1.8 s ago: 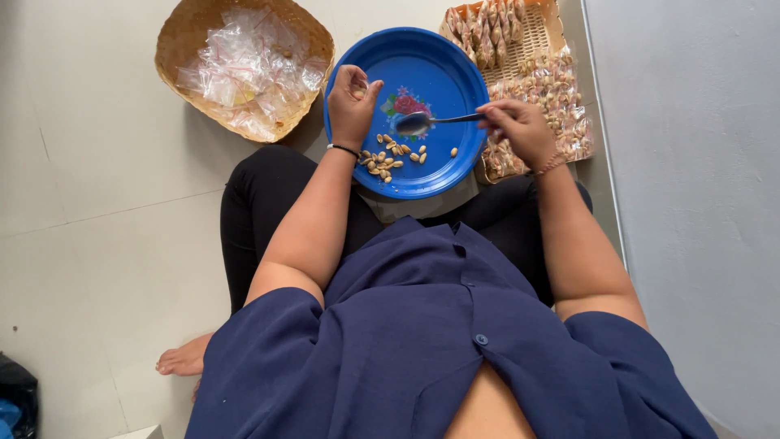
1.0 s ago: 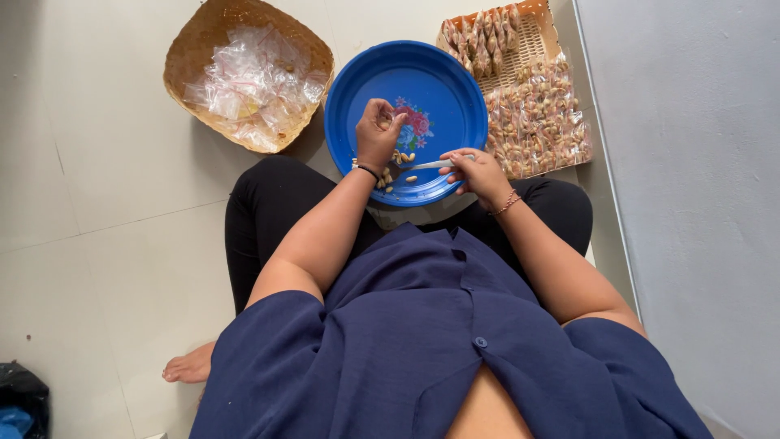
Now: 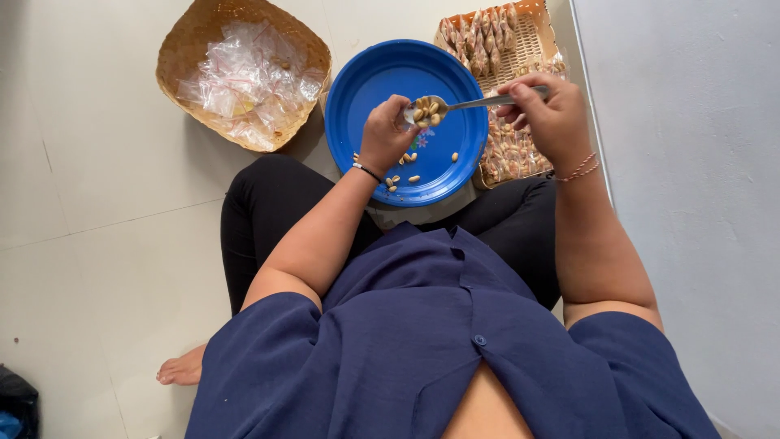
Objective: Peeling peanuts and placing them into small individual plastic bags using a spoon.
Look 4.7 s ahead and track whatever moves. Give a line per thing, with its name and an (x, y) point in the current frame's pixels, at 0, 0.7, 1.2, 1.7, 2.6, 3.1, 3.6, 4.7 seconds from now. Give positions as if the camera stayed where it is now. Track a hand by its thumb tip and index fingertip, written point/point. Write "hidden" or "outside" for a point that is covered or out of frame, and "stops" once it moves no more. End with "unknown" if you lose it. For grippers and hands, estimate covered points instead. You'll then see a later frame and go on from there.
metal spoon: (469, 104) (446, 119) (460, 105) (437, 141) (477, 102) (455, 114) (447, 160) (436, 162)
small clear plastic bag: (408, 117) (407, 124) (398, 122) (379, 110) (403, 119) (400, 122) (391, 129) (427, 137)
left hand: (424, 125)/(412, 108) (425, 125)/(413, 116) (424, 119)/(405, 113) (400, 102)/(387, 97) (416, 120)/(407, 108) (422, 119)/(409, 108) (365, 112)/(413, 84) (428, 134)/(432, 128)
right hand: (513, 86)/(504, 90) (477, 116)/(470, 118) (503, 106)/(492, 109) (476, 138)/(469, 136) (528, 87)/(516, 89) (502, 111)/(488, 110) (483, 157)/(483, 152) (435, 135)/(438, 132)

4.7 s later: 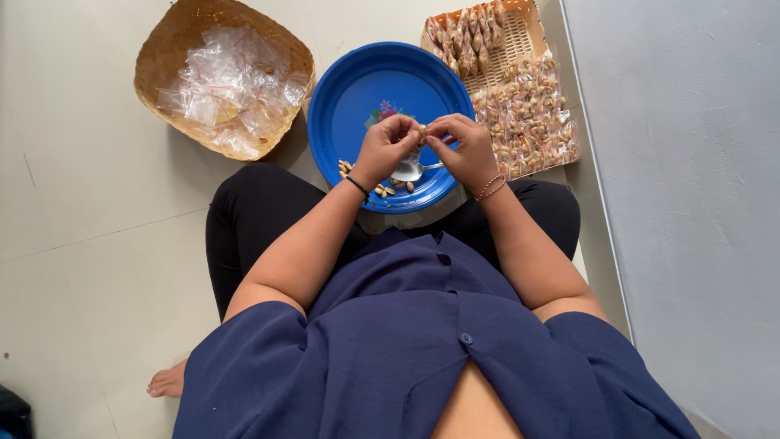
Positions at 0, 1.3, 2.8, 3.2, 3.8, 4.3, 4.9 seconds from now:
small clear plastic bag: (418, 139) (420, 140) (414, 147) (414, 151) (412, 156) (413, 148) (417, 140)
left hand: (419, 136)/(423, 130) (421, 159)/(422, 139) (413, 139)/(416, 139) (417, 137)/(416, 142) (413, 145)/(414, 144) (422, 142)/(420, 127) (425, 155)/(420, 142)

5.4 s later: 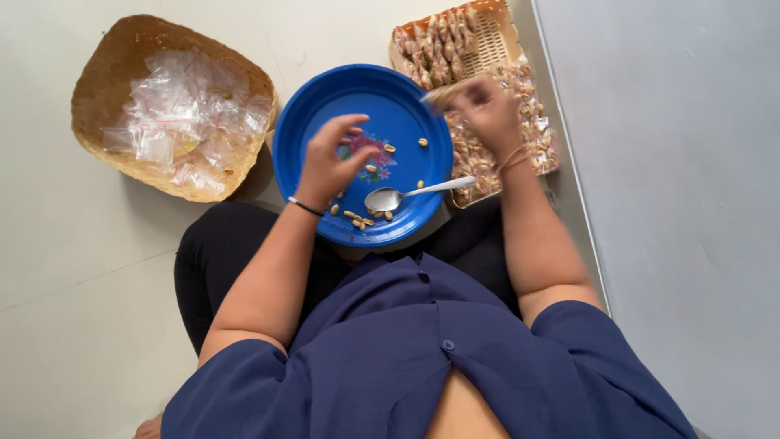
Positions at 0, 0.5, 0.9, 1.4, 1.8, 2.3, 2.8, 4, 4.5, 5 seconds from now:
metal spoon: (418, 191) (418, 191) (418, 191) (418, 191) (418, 191) (418, 191) (418, 191) (418, 191) (418, 191) (390, 174)
small clear plastic bag: (446, 95) (480, 65) (476, 82) (474, 78) (474, 78) hidden hidden hidden hidden hidden
small clear plastic bag: hidden hidden hidden hidden (170, 131) (311, 125) (375, 131) (364, 151) (364, 169) (277, 138)
left hand: (378, 154)/(367, 119) (95, 104)/(96, 108) (146, 136)/(130, 125) (194, 154)/(195, 143) (170, 133)/(170, 126) (286, 129)/(289, 121) (359, 132)/(338, 120) (379, 164)/(363, 140) (377, 185)/(377, 165) (303, 134)/(287, 130)
right hand: (454, 98)/(458, 95) (485, 59)/(493, 62) (498, 70)/(501, 56) (490, 67)/(488, 64) (489, 67)/(488, 65) (396, 133)/(386, 127) (390, 144)/(392, 147) (382, 157)/(380, 156) (372, 170)/(366, 173) (416, 170)/(419, 166)

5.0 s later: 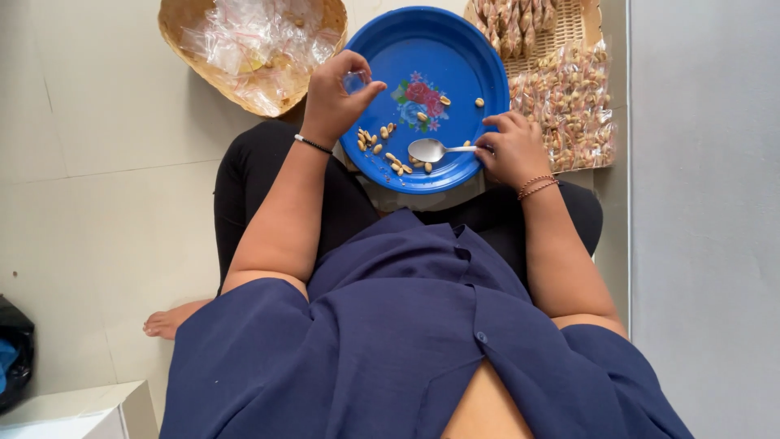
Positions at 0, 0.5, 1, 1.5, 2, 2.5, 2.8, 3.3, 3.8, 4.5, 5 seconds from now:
metal spoon: (458, 149) (473, 108) (385, 108) (455, 121) (493, 129) (462, 161) (499, 146) (453, 173) (486, 155) (467, 136) (465, 131)
small clear plastic bag: (356, 83) (353, 80) (348, 81) (354, 84) (378, 100) (397, 126) (397, 150) (412, 153) (416, 135) (426, 140) (432, 138)
pile of peeled peanuts: (389, 150) (389, 150) (389, 150) (389, 150) (389, 150) (389, 150) (389, 150) (423, 169) (450, 153) (440, 145) (440, 140)
left hand: (383, 85)/(369, 77) (377, 87)/(367, 76) (371, 86)/(362, 76) (377, 91)/(368, 82) (392, 111)/(386, 96) (399, 143)/(400, 129) (391, 170)/(392, 155) (408, 172)/(408, 160) (424, 153)/(419, 132) (435, 141)/(429, 128) (447, 153)/(442, 125)
right hand: (477, 152)/(480, 148) (509, 123)/(503, 116) (425, 105)/(416, 104) (504, 112)/(493, 118) (529, 146)/(520, 138) (497, 169)/(486, 163) (528, 147)/(523, 149) (482, 178)/(471, 175) (516, 168)/(512, 157) (489, 132)/(489, 127) (497, 117)/(501, 117)

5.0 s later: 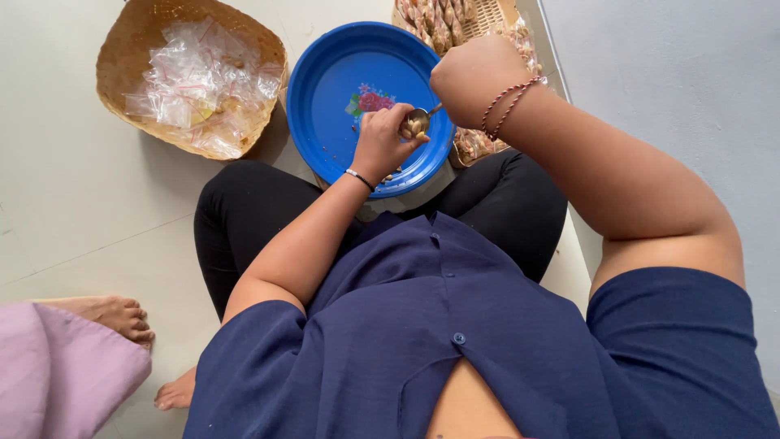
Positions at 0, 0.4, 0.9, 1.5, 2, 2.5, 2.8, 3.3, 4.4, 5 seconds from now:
metal spoon: (434, 111) (430, 110) (434, 98) (444, 104) (453, 101) (427, 119) (430, 121) (446, 104) (437, 157) (456, 133)
small clear plastic bag: (408, 129) (407, 129) (407, 126) (398, 129) (393, 126) (390, 132) (388, 129) (333, 115) (384, 160) (365, 142)
pile of peeled peanuts: (413, 127) (413, 126) (387, 168) (387, 168) (387, 168) (387, 168) (387, 168) (387, 168) (392, 173) (404, 148)
left hand: (427, 139)/(415, 114) (434, 141)/(414, 113) (432, 138)/(412, 110) (430, 139)/(409, 109) (409, 131)/(402, 108) (398, 137)/(400, 109) (397, 132)/(394, 106) (353, 116)/(341, 95) (384, 179)/(378, 167) (382, 152)/(370, 136)
right hand: (465, 91)/(468, 90) (443, 105)/(448, 91) (441, 77)/(446, 78) (463, 91)/(462, 96) (480, 82)/(477, 89) (453, 107)/(439, 110) (460, 112)/(446, 111) (479, 103)/(470, 97) (465, 142)/(454, 143) (499, 113)/(486, 115)

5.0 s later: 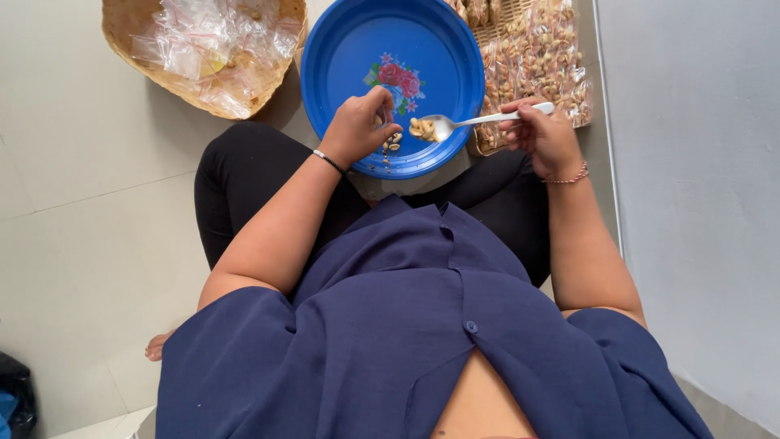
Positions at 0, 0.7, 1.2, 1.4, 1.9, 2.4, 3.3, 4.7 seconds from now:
metal spoon: (475, 121) (438, 100) (447, 108) (432, 125) (463, 105) (438, 132) (457, 105) (450, 131)
small clear plastic bag: (381, 117) (404, 116) (399, 118) (401, 118) (396, 110) (400, 122) (380, 130) (398, 138)
pile of peeled peanuts: (422, 128) (406, 116) (400, 128) (398, 132) (393, 141) (393, 141) (393, 141) (409, 145)
left hand: (398, 130)/(388, 111) (416, 123)/(405, 107) (424, 124)/(407, 111) (423, 124)/(409, 114) (419, 118)/(408, 64) (419, 132)/(420, 76) (382, 148)/(394, 116) (402, 151)/(405, 127)
right hand: (523, 105)/(509, 105) (447, 86)/(452, 92) (472, 97)/(461, 103) (449, 131)/(441, 130) (495, 104)/(480, 106) (452, 145)/(448, 138) (500, 97)/(483, 98) (484, 108)/(472, 115)

